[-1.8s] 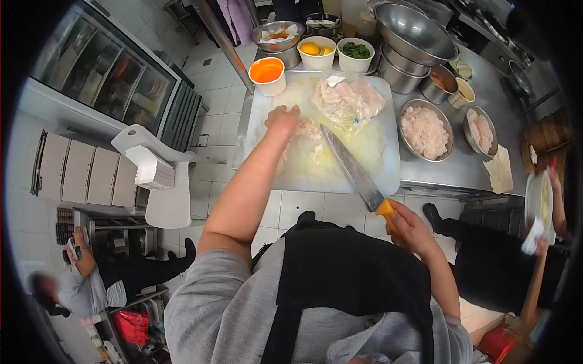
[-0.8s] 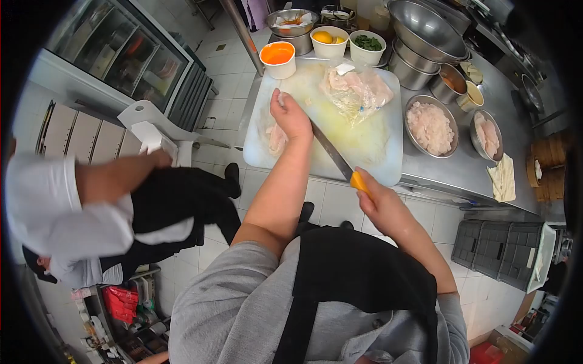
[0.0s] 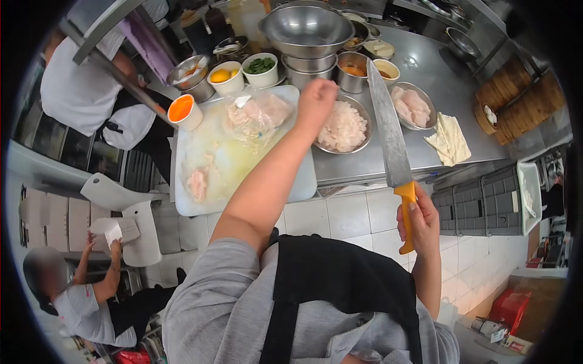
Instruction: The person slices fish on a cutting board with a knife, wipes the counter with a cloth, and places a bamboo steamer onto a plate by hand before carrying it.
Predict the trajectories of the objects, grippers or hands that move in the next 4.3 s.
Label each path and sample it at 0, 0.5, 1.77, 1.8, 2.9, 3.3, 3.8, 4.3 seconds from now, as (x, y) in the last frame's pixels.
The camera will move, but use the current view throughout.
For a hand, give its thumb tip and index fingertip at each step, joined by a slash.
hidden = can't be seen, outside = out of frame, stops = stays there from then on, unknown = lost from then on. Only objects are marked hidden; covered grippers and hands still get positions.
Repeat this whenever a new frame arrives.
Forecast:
chef's knife with yellow handle: (395, 159) (383, 161) (224, 194) (225, 195) (214, 179) (222, 193) (205, 174) (207, 174)
portion of raw fish fillet: (198, 183) (198, 183) (205, 178) (206, 178) (212, 171) (207, 174) (210, 167) (211, 165)
left hand: (326, 85)/(330, 85) (350, 106)/(344, 90) (212, 184)/(196, 165) (213, 184)/(198, 166) (217, 175)/(206, 164) (211, 182)/(197, 167) (215, 177)/(205, 168) (215, 176)/(204, 168)
right hand: (409, 200)/(406, 178) (401, 206)/(397, 184) (255, 225)/(238, 199) (255, 226)/(239, 200) (244, 208)/(229, 184) (255, 223)/(236, 195) (232, 201)/(217, 176) (236, 203)/(220, 178)

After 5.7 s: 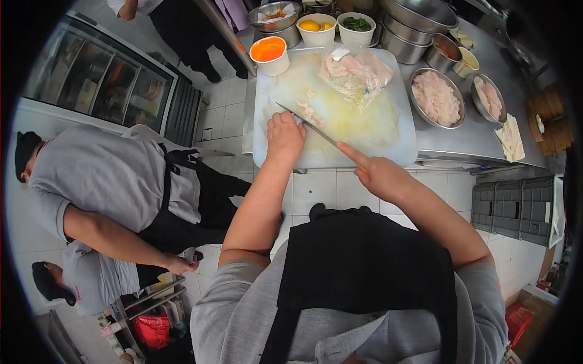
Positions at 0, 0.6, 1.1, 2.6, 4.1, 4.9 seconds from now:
chef's knife with yellow handle: (328, 138) (326, 138) (301, 121) (322, 140) (331, 134) (321, 135)
portion of raw fish fillet: (306, 115) (306, 115) (305, 114) (305, 116) (297, 125) (304, 119)
left hand: (301, 125)/(286, 114) (298, 128)/(286, 118) (301, 129)/(291, 119) (299, 128)/(287, 120) (294, 135)/(283, 126) (300, 137)/(290, 128)
right hand: (357, 170)/(341, 139) (357, 169)/(338, 138) (332, 151)/(314, 122) (353, 169)/(335, 139) (359, 168)/(347, 136) (340, 159)/(329, 128)

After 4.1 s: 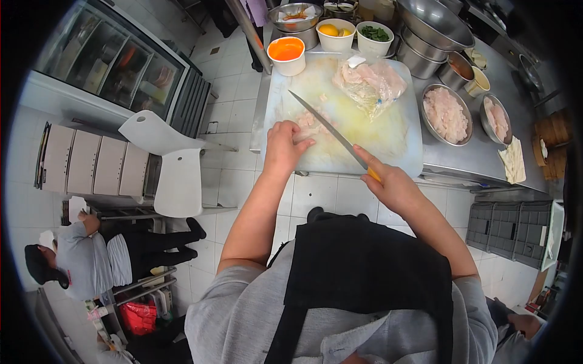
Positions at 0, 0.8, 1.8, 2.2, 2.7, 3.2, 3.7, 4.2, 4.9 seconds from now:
chef's knife with yellow handle: (343, 140) (332, 139) (327, 149) (325, 132) (328, 137) (321, 144) (350, 141) (380, 162) (359, 150)
portion of raw fish fillet: (308, 127) (316, 122) (313, 122) (310, 121) (311, 121) (315, 120) (326, 125) (319, 119) (310, 136)
left hand: (304, 137)/(294, 127) (309, 140)/(301, 129) (301, 143)/(293, 136) (293, 141)/(288, 135) (299, 139)/(292, 129) (305, 137)/(300, 131) (336, 145)/(340, 126) (306, 121)/(311, 113) (272, 104)/(277, 99)
right hand: (366, 176)/(358, 143) (348, 165)/(340, 134) (353, 182)/(340, 151) (353, 173)/(343, 137) (354, 177)/(345, 143) (349, 176)/(336, 147) (370, 167)/(364, 125) (415, 198)/(413, 165) (390, 180)/(383, 159)

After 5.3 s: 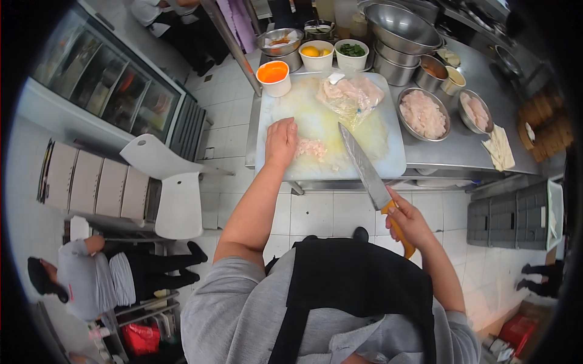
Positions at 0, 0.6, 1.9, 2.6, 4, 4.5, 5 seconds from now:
chef's knife with yellow handle: (375, 187) (320, 180) (286, 180) (392, 167) (343, 127) stops
portion of raw fish fillet: (310, 148) (310, 144) (280, 145) (328, 95) hidden hidden hidden
left hand: (293, 122)/(291, 118) (322, 157)/(295, 121) (292, 134)/(280, 116) (318, 75)/(324, 72) (287, 109)/(299, 102) (316, 114)/(345, 112) (310, 114)/(330, 105)
right hand: (388, 207)/(385, 186) (317, 194)/(326, 174) (286, 193)/(293, 175) (402, 223)/(410, 186) (389, 184)/(387, 176) (456, 165)/(459, 164) (455, 141)/(457, 143)

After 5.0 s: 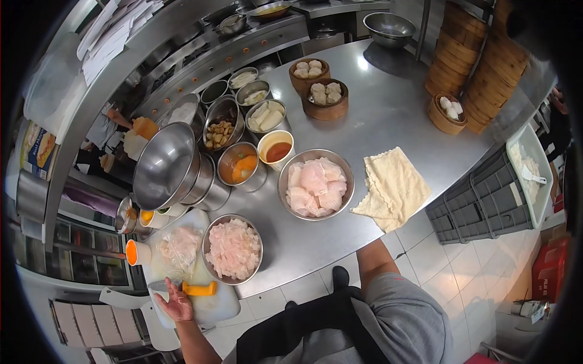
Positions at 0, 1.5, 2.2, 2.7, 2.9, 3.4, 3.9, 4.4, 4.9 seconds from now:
round white plate: hidden (440, 250) (413, 129) (392, 143) (386, 142) (391, 139) (395, 98) stops
bamboo steamer with three dumplings: hidden hidden hidden hidden hidden (392, 29) (392, 29) (375, 35) (395, 42)
left hand: (155, 291)/(164, 275) (155, 293)/(163, 274) (144, 323)/(139, 299) (155, 309)/(151, 280) (156, 302)/(152, 273) (159, 308)/(153, 278) (159, 311)/(152, 278) (159, 325)/(151, 294) (154, 307)/(148, 278)
right hand: (347, 190)/(353, 187) (450, 264)/(455, 262) (431, 136)/(436, 134) (411, 147)/(417, 140) (407, 145)/(415, 137) (411, 132)/(415, 131) (414, 98)/(416, 89) (363, 68)/(367, 57) (390, 76)/(394, 65)

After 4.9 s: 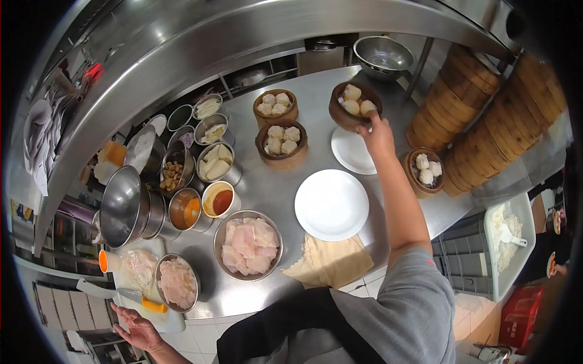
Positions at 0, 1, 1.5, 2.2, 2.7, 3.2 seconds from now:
round white plate: (359, 149) (360, 144) (363, 168) outside outside outside
bamboo steamer with three dumplings: (355, 105) (360, 133) (371, 160) outside hidden hidden
left hand: (116, 323)/(112, 301) (120, 318)/(117, 294) (107, 305)/(105, 280) (129, 341)/(148, 345) outside unknown
right hand: (359, 127)/(367, 114) (380, 148)/(385, 147) (394, 188)/(397, 179) outside unknown

